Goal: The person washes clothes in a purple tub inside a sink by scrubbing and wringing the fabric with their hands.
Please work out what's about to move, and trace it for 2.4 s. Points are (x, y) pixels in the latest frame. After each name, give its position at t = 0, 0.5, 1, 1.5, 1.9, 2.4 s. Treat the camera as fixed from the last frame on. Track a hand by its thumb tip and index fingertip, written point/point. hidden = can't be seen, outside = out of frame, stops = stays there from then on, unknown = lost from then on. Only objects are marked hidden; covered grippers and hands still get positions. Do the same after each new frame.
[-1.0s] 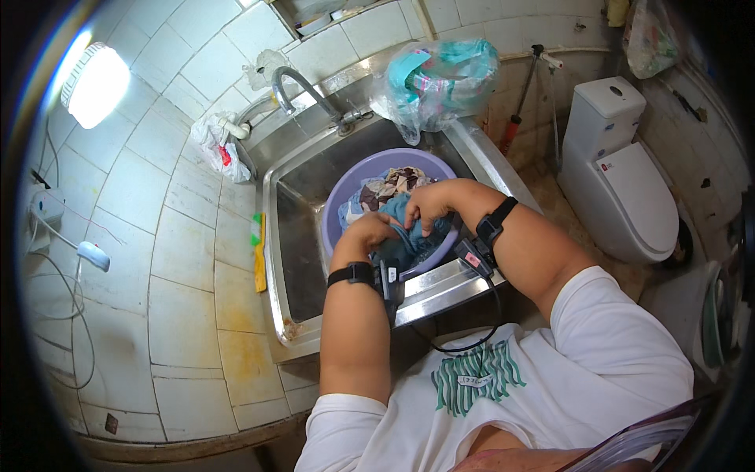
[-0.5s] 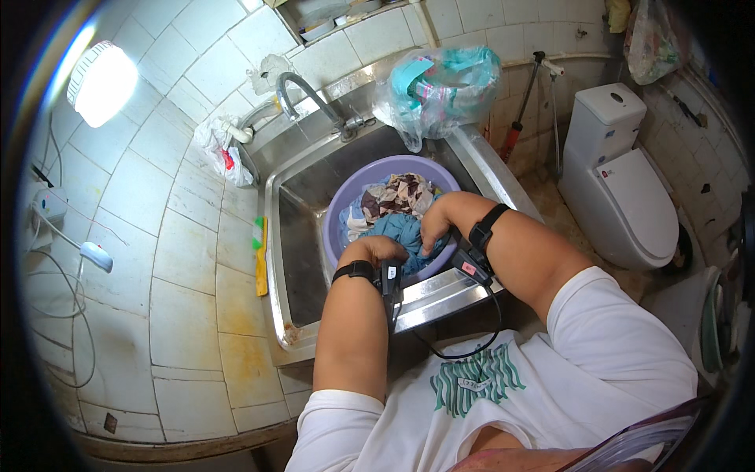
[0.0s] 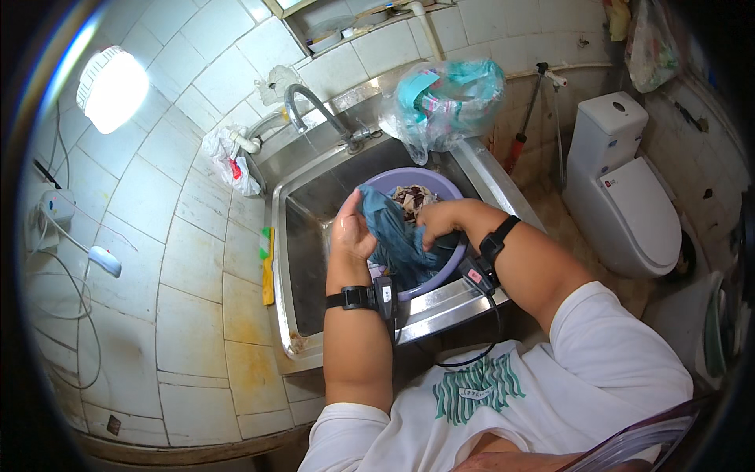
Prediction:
teal blue garment: (395, 236) (409, 218) (405, 230) (405, 233) (414, 228) (425, 227)
left hand: (357, 191)/(370, 190) (382, 187)/(379, 188) (374, 199)/(389, 193) (369, 199)/(385, 195) (372, 190)/(392, 189) (394, 188)/(411, 189)
right hand: (432, 253)/(429, 237) (409, 168)/(399, 170) (379, 213)/(385, 199) (380, 213)/(392, 206) (392, 197)/(391, 188) (401, 184)/(410, 182)

